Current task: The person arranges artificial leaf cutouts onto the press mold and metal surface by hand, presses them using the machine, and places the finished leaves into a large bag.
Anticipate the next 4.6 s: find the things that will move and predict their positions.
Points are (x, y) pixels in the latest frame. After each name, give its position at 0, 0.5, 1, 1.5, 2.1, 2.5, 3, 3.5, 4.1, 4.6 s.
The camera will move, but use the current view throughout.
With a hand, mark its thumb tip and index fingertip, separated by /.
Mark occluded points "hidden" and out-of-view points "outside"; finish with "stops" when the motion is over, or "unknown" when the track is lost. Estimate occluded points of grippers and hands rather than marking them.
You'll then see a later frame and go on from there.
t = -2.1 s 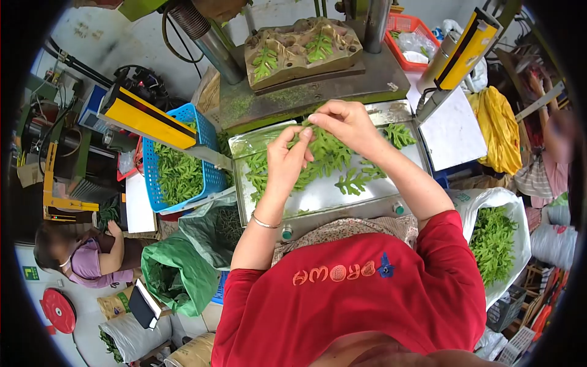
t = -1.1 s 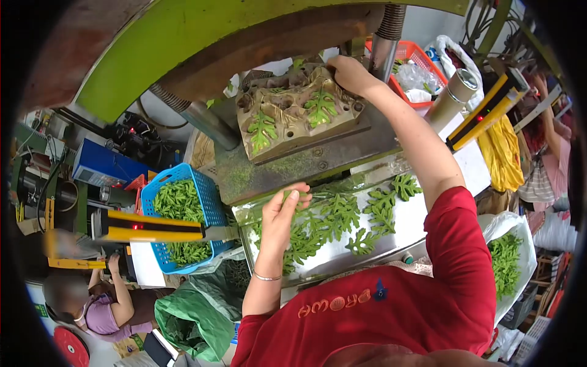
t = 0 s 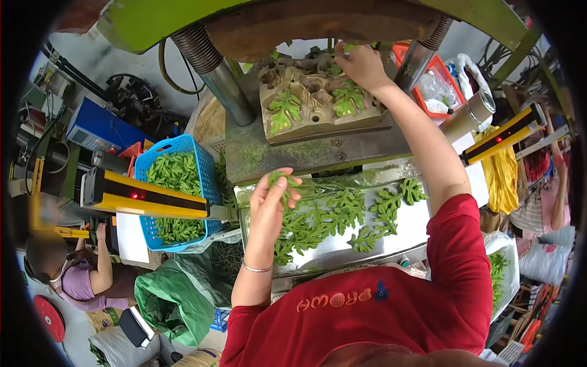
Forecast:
small green leaf cutout: (280, 183) (288, 210) (273, 84) (274, 79) stops
small green leaf cutout: hidden hidden (263, 210) (262, 199) (296, 209) (309, 138) (312, 98) stops
small green leaf cutout: hidden hidden hidden hidden hidden hidden (271, 188) (302, 214) (373, 83) (373, 94)
left hand: (283, 179)/(292, 169) (293, 214)/(296, 210) (258, 203)/(265, 193) (258, 192)/(266, 186) (293, 217)/(299, 211) (299, 187)/(307, 182) (278, 185)/(285, 177) (302, 220)/(302, 208) (310, 182)/(316, 176) (312, 115)/(317, 109)
right hand: (342, 57)/(343, 58) (321, 171)/(322, 162) (284, 84)/(287, 88) (279, 68)/(278, 59) (326, 135)/(322, 125) (310, 133)/(307, 130) (310, 89)/(308, 86) (325, 227)/(320, 221) (386, 79)/(383, 75) (379, 87)/(375, 80)

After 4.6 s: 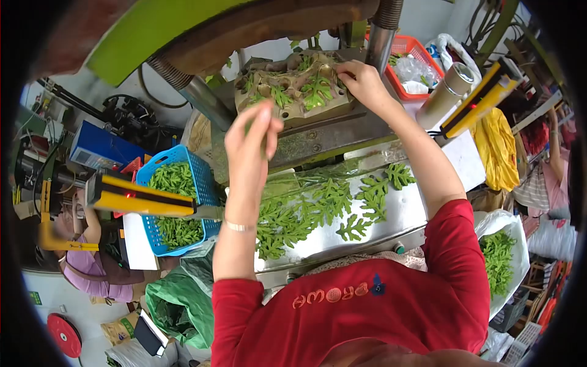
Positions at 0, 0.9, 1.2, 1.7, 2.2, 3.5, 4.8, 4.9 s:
green artificial leaf sprig: hidden (280, 80) (289, 73) (335, 221) (344, 226) (310, 197) (390, 294) (402, 312)
left hand: (266, 111)/(273, 105) (273, 107)/(278, 104) (284, 108)/(288, 105) (283, 279)/(281, 276) (290, 281)/(284, 280) (328, 254)/(329, 244) (330, 307)/(331, 304) (327, 324)/(335, 322)
right hand: (344, 76)/(340, 70) (280, 37)/(274, 38) (292, 35)/(287, 36) (376, 242)/(374, 239) (382, 240)/(382, 236) (364, 246)/(365, 233) (349, 304)/(357, 302) (358, 325)/(366, 319)

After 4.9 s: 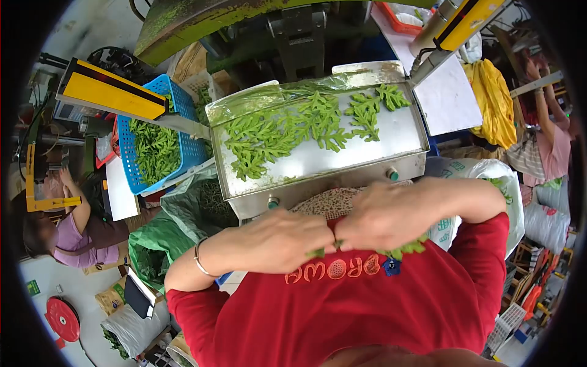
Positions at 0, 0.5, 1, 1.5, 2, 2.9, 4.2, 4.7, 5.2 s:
green artificial leaf sprig: (399, 248) (485, 208) hidden hidden hidden hidden hidden hidden hidden
large green leaf cutout: hidden (322, 122) (322, 122) (317, 125) (306, 140) (300, 4) (298, 6) outside outside
large green leaf cutout: hidden hidden hidden hidden hidden (279, 93) (277, 89) (274, 118) (211, 19)
left hand: (312, 239)/(322, 235) (205, 199)/(207, 199) (236, 142)/(238, 137) (302, 112)/(304, 107) (291, 122)/(290, 122) (270, 81)/(271, 81) (267, 76)/(268, 76) (261, 98)/(262, 96) (236, 106)/(237, 105)
right hand: (352, 240)/(362, 234) (507, 154)/(510, 151) (327, 111)/(323, 95) (319, 107)/(320, 110) (308, 113)/(307, 111) outside outside (276, 95)/(274, 88) outside

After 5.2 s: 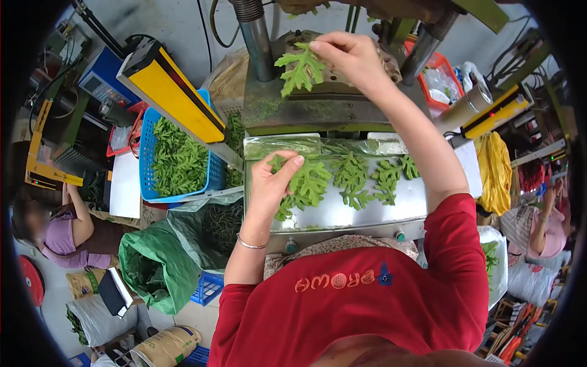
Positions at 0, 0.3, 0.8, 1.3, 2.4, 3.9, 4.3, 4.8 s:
green lobed leaf cutout: (309, 181) (302, 162) (305, 152) hidden (302, 146) (362, 133) (349, 150) (341, 50)
left hand: (298, 159)/(297, 157) (291, 144)/(291, 143) (296, 137)/(295, 137) unknown
right hand: (319, 51)/(318, 51) (317, 56)/(314, 51) (311, 64)/(312, 63) (314, 60)/(314, 58) (314, 119)/(316, 119) (373, 116)/(370, 126) (355, 132)/(352, 135) (351, 53)/(352, 58)

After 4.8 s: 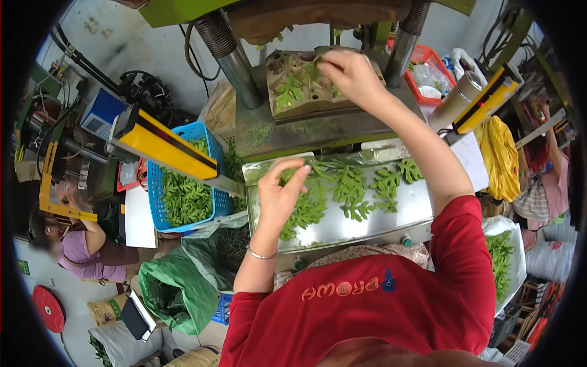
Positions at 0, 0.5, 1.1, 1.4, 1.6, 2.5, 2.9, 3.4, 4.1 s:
green lobed leaf cutout: (313, 179) (304, 157) (325, 187) (345, 155) (346, 174) (357, 89) (341, 39) (334, 46) hidden
left hand: (307, 167)/(304, 161) (294, 154)/(292, 148) (312, 181)/(310, 171) (324, 197)/(323, 189) (337, 190)/(338, 185) (337, 210)/(338, 206) (335, 174)/(338, 169) (334, 162)/(338, 157) (326, 157)/(329, 151)
right hand: (322, 72)/(325, 76) (309, 56)/(304, 55) (322, 158)/(323, 166) (352, 136)/(350, 143) (342, 156)/(340, 161) (370, 90)/(368, 90) (363, 42)/(359, 38) (362, 51)/(354, 44) (314, 47)/(309, 48)

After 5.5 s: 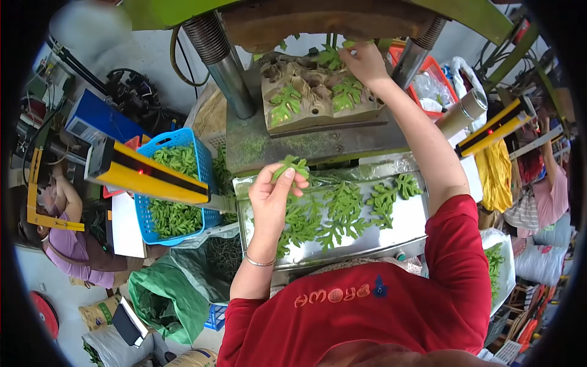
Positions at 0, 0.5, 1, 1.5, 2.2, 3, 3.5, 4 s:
small green leaf cutout: (329, 57) (326, 75) (333, 80) (334, 66) hidden hidden (339, 83) hidden
small green leaf cutout: (292, 168) (289, 162) (297, 160) (290, 154) (298, 140) (276, 76) stops
small green leaf cutout: hidden hidden hidden hidden (265, 194) (254, 167) (298, 196) (319, 94)
left hand: (289, 171)/(292, 165) (291, 162)/(292, 155) (293, 177)/(292, 166) (284, 164)/(286, 156) (275, 206)/(277, 200) (255, 170)/(252, 164) (296, 197)/(294, 189) (299, 187)/(297, 176)
right hand: (345, 52)/(348, 56) (338, 69)/(343, 71) (351, 77)/(353, 81) (338, 58)/(340, 60) (312, 135)/(315, 134) (278, 69)/(284, 72) (304, 183)/(297, 177) (325, 90)/(326, 90)

